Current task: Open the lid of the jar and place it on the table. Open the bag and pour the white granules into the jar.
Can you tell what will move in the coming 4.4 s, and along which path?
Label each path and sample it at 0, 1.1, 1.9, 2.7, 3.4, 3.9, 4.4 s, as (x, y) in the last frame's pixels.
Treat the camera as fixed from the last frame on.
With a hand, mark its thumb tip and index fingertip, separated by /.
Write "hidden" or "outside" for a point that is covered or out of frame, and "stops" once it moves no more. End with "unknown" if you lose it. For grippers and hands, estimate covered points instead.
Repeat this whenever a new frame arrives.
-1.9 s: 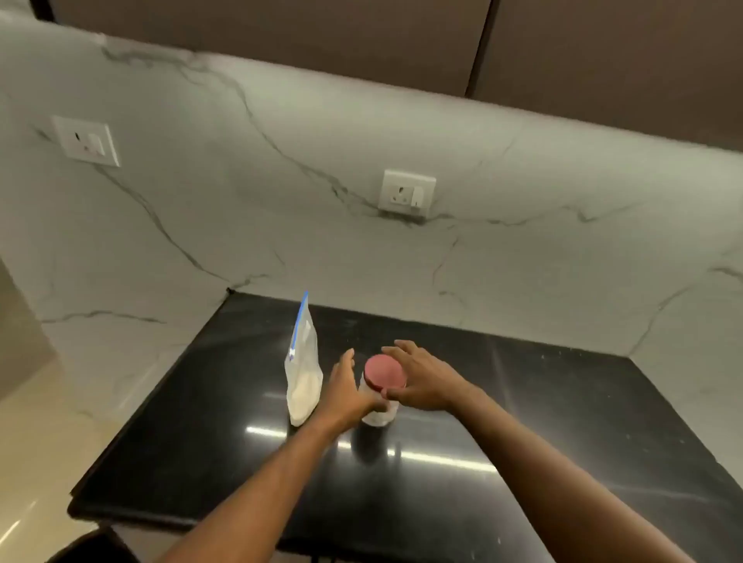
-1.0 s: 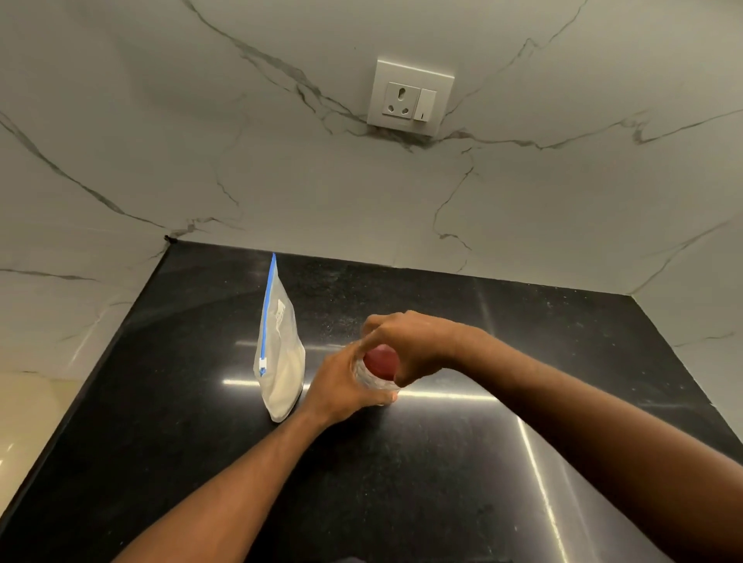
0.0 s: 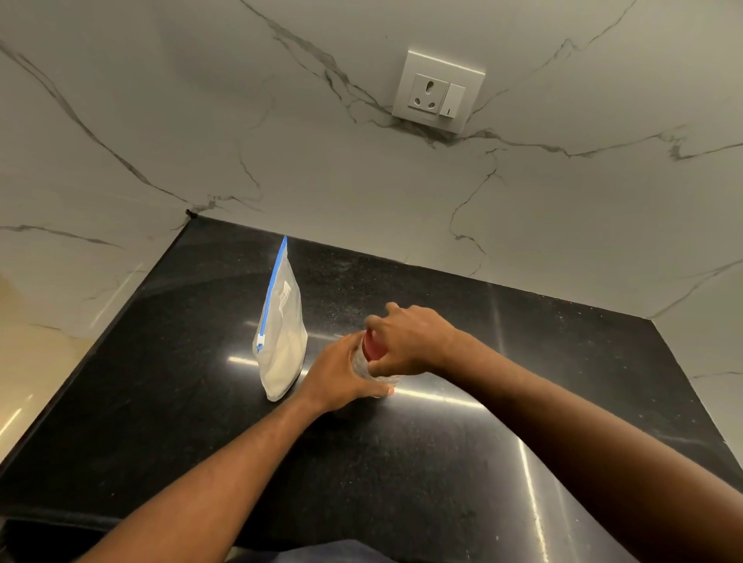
red jar lid: (375, 345) (434, 369) hidden (434, 373) stops
clear zip bag with blue seal: (280, 326) (280, 326) (280, 326) (282, 345) (288, 333) (282, 331) (285, 337)
left hand: (400, 386)/(387, 335) (400, 390)/(377, 332) (266, 358)/(238, 343) (256, 350)/(244, 341) (248, 352)/(244, 346) (259, 296)/(262, 291) (271, 301)/(277, 306)
right hand: (364, 366)/(366, 323) (414, 389)/(433, 392) (284, 323)/(256, 297) (261, 340)/(233, 327) (315, 262)/(297, 251) (297, 274)/(300, 285) (282, 290)/(275, 299)

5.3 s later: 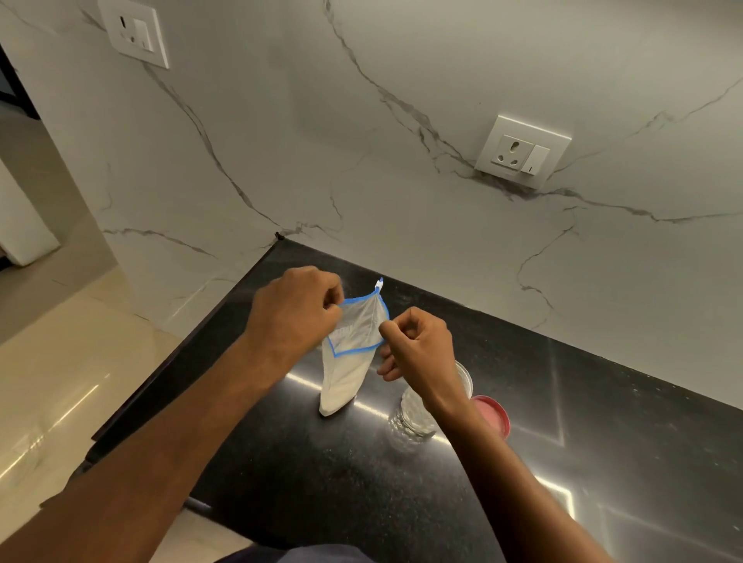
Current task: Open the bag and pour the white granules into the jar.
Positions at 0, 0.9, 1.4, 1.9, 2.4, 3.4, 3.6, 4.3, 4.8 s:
clear zip bag with blue seal: (349, 354) (454, 267) (566, 325) (566, 368) (549, 371) (539, 356) (537, 355) (527, 352) (528, 352)
left hand: (333, 300)/(337, 303) (500, 208)/(475, 237) (620, 255)/(602, 279) (525, 315)/(524, 328) (474, 337)/(478, 336) (461, 334)/(467, 328) (459, 332)/(466, 328) (452, 332)/(458, 327) (451, 335)/(458, 331)
right hand: (385, 328)/(387, 335) (502, 286)/(491, 289) (634, 352)/(612, 353) (683, 371)/(669, 382) (660, 349)/(652, 356) (628, 309)/(620, 328) (623, 306)/(618, 326) (604, 300)/(603, 316) (606, 301)/(603, 316)

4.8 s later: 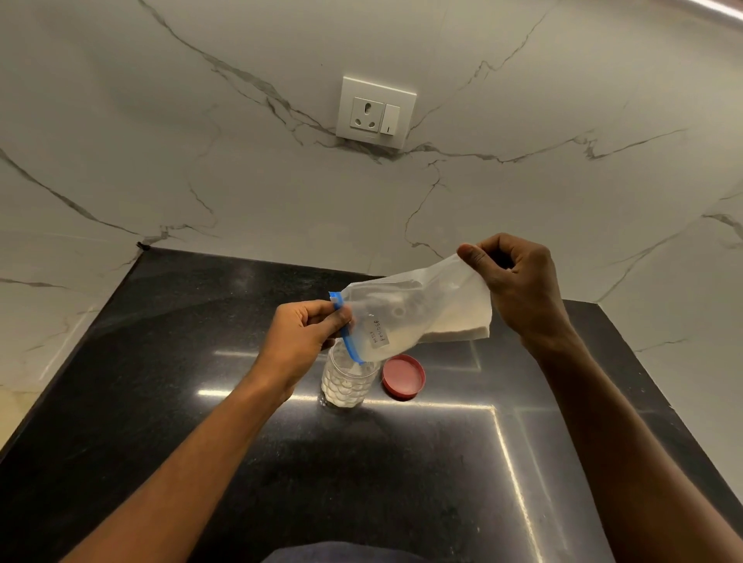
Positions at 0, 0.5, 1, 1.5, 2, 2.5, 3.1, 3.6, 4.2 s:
clear zip bag with blue seal: (414, 308) (416, 307) (415, 309) (412, 312) (412, 313) (415, 312) (422, 327) (419, 333) (412, 322)
left hand: (344, 310)/(349, 304) (345, 312)/(350, 307) (343, 308)/(347, 304) (340, 308)/(344, 303) (343, 310)/(346, 303) (346, 309)/(348, 301) (433, 312)/(409, 253) (452, 290)/(450, 297) (425, 273)/(418, 261)
right hand: (465, 245)/(467, 259) (467, 241)/(469, 255) (466, 246)/(469, 259) (460, 252)/(460, 265) (456, 251)/(462, 264) (465, 252)/(467, 264) (466, 269)/(469, 282) (461, 337)/(466, 319) (466, 323)/(465, 322)

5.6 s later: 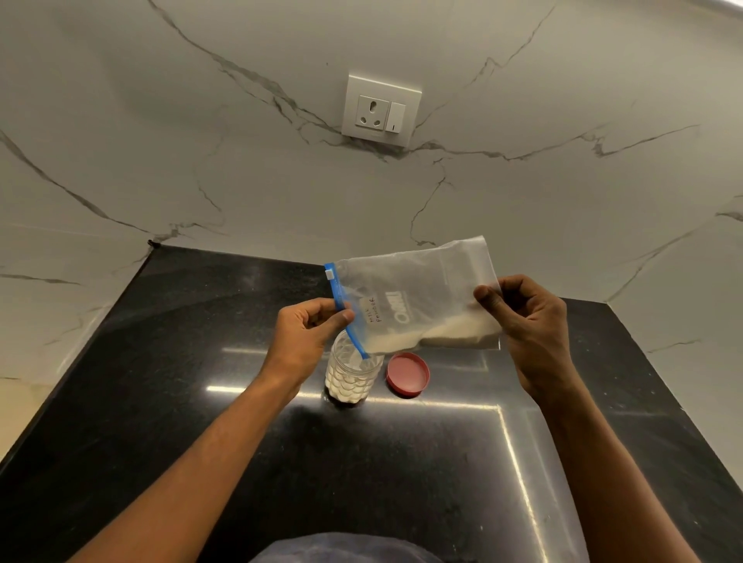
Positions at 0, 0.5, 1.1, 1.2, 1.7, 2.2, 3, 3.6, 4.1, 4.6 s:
clear zip bag with blue seal: (416, 298) (415, 297) (410, 296) (412, 295) (411, 295) (410, 293) (400, 295) (401, 294) (399, 295) (396, 303)
left hand: (348, 314)/(351, 303) (348, 316)/(351, 305) (346, 316)/(348, 305) (347, 315)/(349, 304) (347, 315)/(349, 303) (347, 315)/(348, 304) (347, 317)/(347, 306) (347, 320)/(346, 309) (346, 320)/(350, 316) (339, 323)/(341, 318)
right hand: (484, 290)/(485, 288) (485, 286)/(484, 283) (478, 282)/(477, 279) (478, 282)/(477, 280) (481, 279)/(480, 278) (475, 277)/(478, 277) (454, 278)/(459, 277) (456, 274)/(457, 272) (449, 276)/(450, 272) (464, 327)/(465, 315)

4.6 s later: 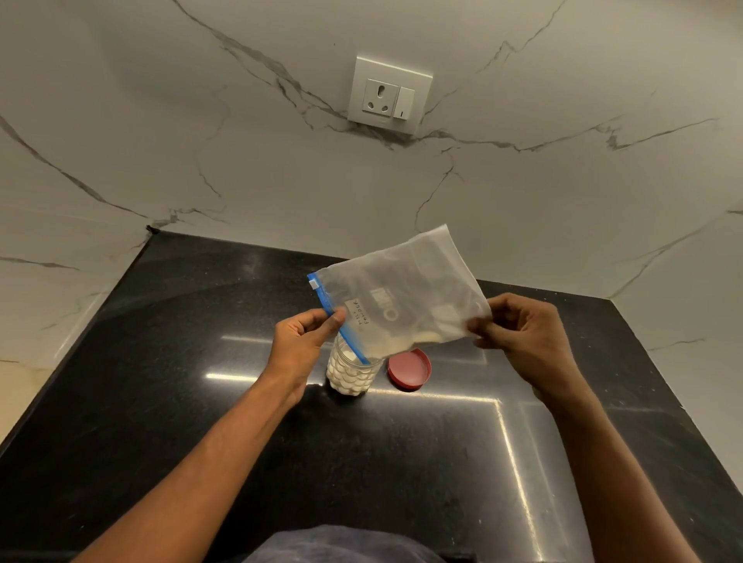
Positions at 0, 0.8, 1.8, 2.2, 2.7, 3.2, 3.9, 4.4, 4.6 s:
clear zip bag with blue seal: (401, 296) (387, 284) (384, 276) (385, 276) (378, 271) (375, 262) (394, 287) (400, 308) (394, 303)
left hand: (342, 315)/(344, 310) (340, 318)/(341, 316) (336, 316)/(337, 314) (338, 317)/(339, 317) (334, 315)/(335, 314) (331, 313)/(332, 312) (332, 312)/(335, 298) (340, 317)/(341, 301) (340, 317)/(340, 302)
right hand: (470, 323)/(472, 311) (462, 301)/(458, 290) (403, 322)/(404, 305) (406, 319)/(411, 301) (378, 342)/(383, 323) (382, 329)/(381, 319) (432, 306)/(445, 286) (432, 322)/(446, 296) (435, 309)/(446, 285)

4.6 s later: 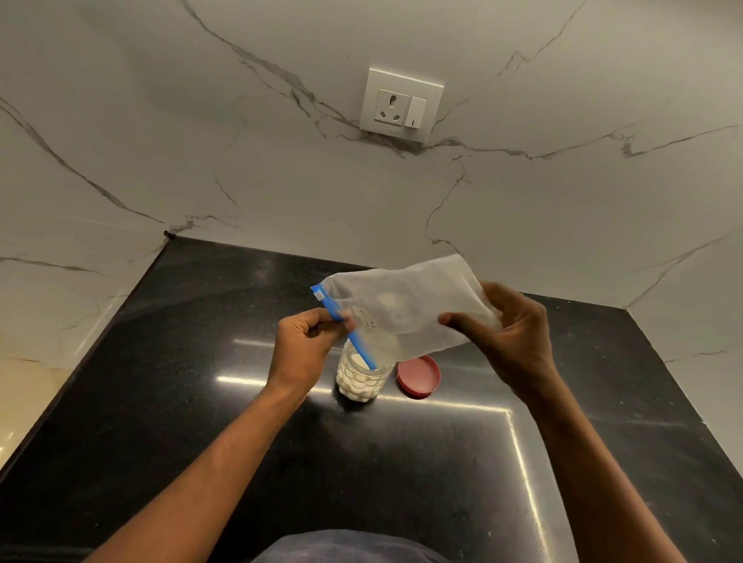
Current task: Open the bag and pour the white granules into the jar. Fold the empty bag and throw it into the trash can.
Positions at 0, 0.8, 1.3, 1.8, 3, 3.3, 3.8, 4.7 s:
clear zip bag with blue seal: (404, 310) (417, 277) (425, 285) (397, 361) (431, 333) (425, 329) (388, 324) (397, 308)
left hand: (349, 323)/(350, 308) (365, 259)/(359, 244) (406, 231)/(412, 218) (434, 275)/(436, 264) (365, 273)/(372, 269) (368, 271)/(369, 243) (365, 303)/(371, 288) (387, 302)/(376, 283)
right hand: (445, 316)/(456, 292) (508, 277)/(542, 250) (471, 230)/(468, 215) (445, 276)/(437, 269) (488, 267)/(487, 263) (491, 265)/(489, 261) (422, 325)/(422, 303) (445, 326)/(434, 318)

